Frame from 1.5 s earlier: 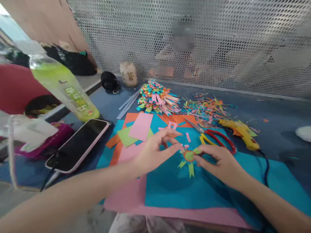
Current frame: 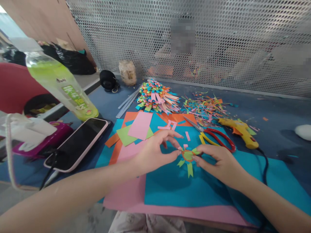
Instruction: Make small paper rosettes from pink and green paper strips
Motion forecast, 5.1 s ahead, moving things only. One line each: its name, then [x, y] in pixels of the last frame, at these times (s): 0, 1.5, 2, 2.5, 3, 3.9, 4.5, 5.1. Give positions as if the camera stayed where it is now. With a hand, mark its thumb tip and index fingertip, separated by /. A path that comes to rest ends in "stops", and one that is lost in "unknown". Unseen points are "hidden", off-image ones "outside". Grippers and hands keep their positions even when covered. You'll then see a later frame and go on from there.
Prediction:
pink and green paper rosette: [188, 157] [188, 159] [188, 158] [190, 152] [184, 159] [180, 159] stops
yellow hot glue gun: [240, 129] [240, 129] [240, 129] [240, 129] [240, 129] [236, 126] [224, 118] [206, 130]
long pink paper strip: hidden hidden hidden hidden [171, 126] [173, 128] [168, 137] [172, 139]
left hand: [180, 151]/[180, 138] [181, 147]/[184, 138] [179, 146]/[182, 137] [167, 127]/[166, 123] [166, 131]/[171, 123] [169, 135]/[174, 134] [171, 133]/[169, 132] [174, 140]/[174, 138]
right hand: [193, 155]/[194, 161] [193, 157]/[192, 163] [192, 155]/[192, 161] [202, 153]/[191, 149] [195, 159]/[185, 156] [227, 129]/[247, 131] [216, 130]/[238, 112] [206, 140]/[209, 127]

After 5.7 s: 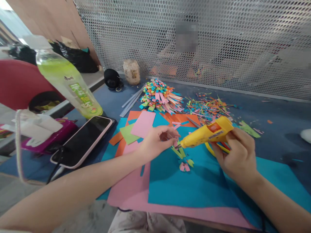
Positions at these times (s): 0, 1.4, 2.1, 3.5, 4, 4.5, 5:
pink and green paper rosette: [184, 160] [184, 160] [184, 160] [184, 161] [187, 163] [186, 160] [199, 143]
yellow hot glue gun: [212, 132] [211, 132] [235, 128] [240, 133] stops
long pink paper strip: [176, 140] [175, 139] [175, 139] [175, 139] [176, 142] [171, 144] [171, 144]
left hand: [179, 140]/[179, 138] [177, 135]/[175, 133] [176, 134]/[174, 133] [176, 135]/[176, 133] [177, 136]/[177, 135] [172, 138]/[176, 137] [183, 149]/[184, 135]
right hand: [213, 143]/[221, 132] [209, 140]/[216, 134] [233, 129]/[248, 129] [193, 177]/[181, 157] [197, 165]/[183, 156] [203, 167]/[189, 161] [209, 145]/[202, 146]

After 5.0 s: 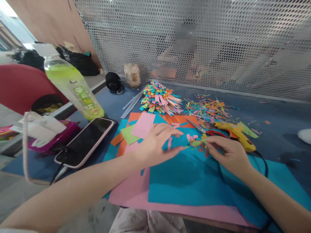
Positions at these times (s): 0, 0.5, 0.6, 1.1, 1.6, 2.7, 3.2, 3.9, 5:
pink and green paper rosette: [197, 142] [193, 144] [191, 147] [198, 156] [199, 157] [199, 156] [199, 156] [196, 155] [194, 155]
left hand: [182, 148]/[182, 135] [181, 147]/[182, 133] [182, 148]/[186, 137] [186, 162]/[193, 160] [184, 158]/[194, 158] [186, 158]/[193, 157] [185, 158]/[194, 159] [179, 146]/[184, 135] [183, 155]/[187, 136]
right hand: [207, 145]/[200, 146] [203, 153]/[196, 148] [200, 156]/[197, 150] [208, 163]/[201, 159] [210, 163]/[201, 160] [210, 162]/[201, 160] [210, 163]/[201, 160] [202, 157]/[200, 157] [202, 156]/[200, 157]

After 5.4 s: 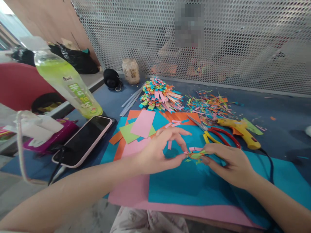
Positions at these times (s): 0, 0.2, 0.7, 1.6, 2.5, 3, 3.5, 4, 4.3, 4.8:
left hand: [184, 156]/[189, 135] [184, 156]/[190, 134] [184, 156]/[190, 133] [185, 149]/[186, 131] [184, 146]/[186, 128] [184, 147]/[186, 129] [185, 148]/[187, 130] [185, 148]/[186, 133] stops
right hand: [204, 157]/[202, 158] [204, 156]/[201, 158] [202, 157]/[201, 158] [203, 155]/[202, 156] [203, 150]/[203, 154] stops

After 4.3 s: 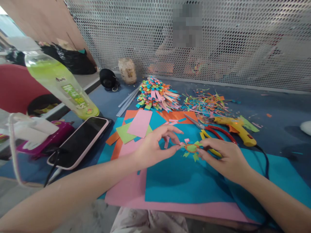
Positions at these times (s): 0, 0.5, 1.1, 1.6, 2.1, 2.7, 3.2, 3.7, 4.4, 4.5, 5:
pink and green paper rosette: [191, 148] [191, 148] [192, 147] [195, 140] [191, 149] [190, 150] [199, 133] [204, 128] [198, 138] [199, 136] [196, 143]
long pink paper strip: [166, 143] [166, 143] [166, 143] [166, 143] [166, 143] [166, 143] [166, 143] [166, 143] [170, 138] [169, 137] [171, 134]
left hand: [181, 147]/[182, 135] [180, 147]/[182, 133] [178, 145]/[180, 132] [173, 136]/[176, 133] [181, 145]/[177, 134] [178, 142]/[176, 134] [169, 129]/[170, 129] [172, 139]/[170, 126] [170, 134]/[171, 125] [171, 131]/[168, 124] [172, 129]/[165, 124]
right hand: [200, 148]/[199, 152] [200, 149]/[199, 151] [200, 147]/[200, 151] [200, 141]/[204, 147] [196, 149]/[201, 157] [196, 150]/[199, 156] [204, 134]/[206, 139] [208, 131]/[209, 135] [203, 139]/[205, 141] [203, 138]/[207, 140] [194, 147]/[195, 145]

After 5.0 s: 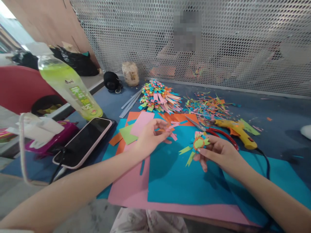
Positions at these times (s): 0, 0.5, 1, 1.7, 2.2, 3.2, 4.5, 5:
pink and green paper rosette: [198, 144] [192, 152] [192, 150] [193, 151] [194, 149] [194, 152] [198, 163] [199, 167]
long pink paper strip: [173, 135] [175, 138] [180, 141] [180, 142] [180, 142] [180, 143] [181, 164] [181, 167]
left hand: [174, 131]/[167, 126] [176, 134]/[170, 134] [180, 138]/[173, 137] [181, 138]/[174, 138] [182, 141]/[182, 131] [183, 142]/[187, 135] [182, 166]/[192, 154] [184, 166]/[193, 166]
right hand: [196, 149]/[196, 147] [191, 157]/[192, 155] [191, 154]/[193, 153] [192, 155]/[192, 152] [193, 154]/[196, 153] [192, 156]/[194, 156] [209, 162]/[198, 163] [210, 166]/[197, 165]

